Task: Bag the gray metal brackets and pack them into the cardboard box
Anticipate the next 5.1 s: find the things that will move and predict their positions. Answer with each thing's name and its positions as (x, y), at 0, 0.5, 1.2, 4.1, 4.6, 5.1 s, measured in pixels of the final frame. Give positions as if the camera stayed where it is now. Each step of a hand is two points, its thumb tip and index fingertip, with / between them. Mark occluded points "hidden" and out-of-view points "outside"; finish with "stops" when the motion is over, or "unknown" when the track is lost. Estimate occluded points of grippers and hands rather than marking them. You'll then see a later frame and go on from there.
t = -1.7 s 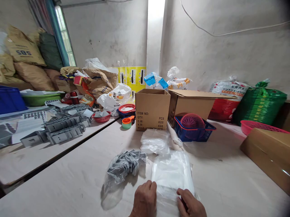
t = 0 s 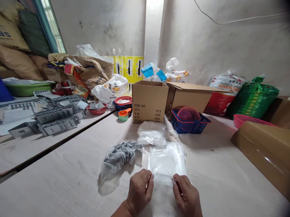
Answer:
left hand: (151, 177)/(153, 179) (150, 175)/(150, 180) (146, 175)/(149, 173) (151, 179)/(152, 181) unknown

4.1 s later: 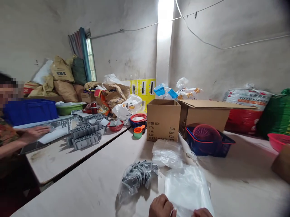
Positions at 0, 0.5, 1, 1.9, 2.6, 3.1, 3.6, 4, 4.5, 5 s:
clear bag of gray metal brackets: (137, 179) (137, 179) (137, 179) (134, 177) (117, 178) (119, 181) stops

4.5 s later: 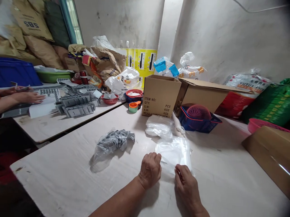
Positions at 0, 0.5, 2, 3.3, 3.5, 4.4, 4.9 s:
left hand: (156, 164)/(161, 160) (157, 162)/(159, 163) (154, 156)/(157, 155) (153, 156)/(156, 159) stops
right hand: (177, 172)/(175, 170) (178, 171)/(178, 170) (176, 171)/(172, 163) (174, 172)/(170, 162) (174, 172)/(172, 160) (172, 173)/(171, 161) (172, 174)/(169, 164)

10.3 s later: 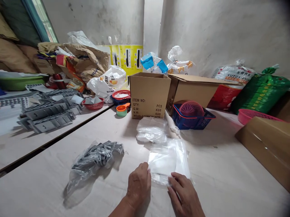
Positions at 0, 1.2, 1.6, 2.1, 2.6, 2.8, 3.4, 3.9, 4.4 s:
bunch of small clear plastic bags: (152, 130) (152, 130) (153, 130) (153, 130) (153, 130) (153, 131) (152, 128) (153, 129) (153, 121)
left hand: (146, 170)/(148, 174) (149, 132)/(154, 129) (150, 129)/(153, 128) unknown
right hand: (172, 188)/(169, 179) (174, 185)/(169, 179) (174, 185)/(169, 179) (174, 185)/(169, 179) (174, 184)/(169, 179) (173, 184)/(169, 180) (173, 182)/(170, 178) (170, 180)/(168, 177) (171, 180)/(169, 177)

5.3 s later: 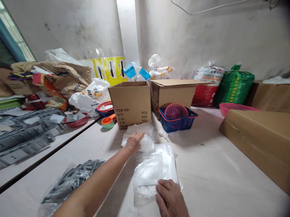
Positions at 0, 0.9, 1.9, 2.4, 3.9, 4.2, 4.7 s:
large flat clear plastic bag: (150, 173) (150, 173) (150, 173) (150, 173) (152, 179) (151, 179) (153, 176)
left hand: (139, 145)/(145, 137) (134, 191)/(133, 178) (132, 204)/(137, 195) (132, 198)/(137, 195) (135, 195)/(139, 196) (134, 197)/(140, 198) (135, 195)/(140, 188)

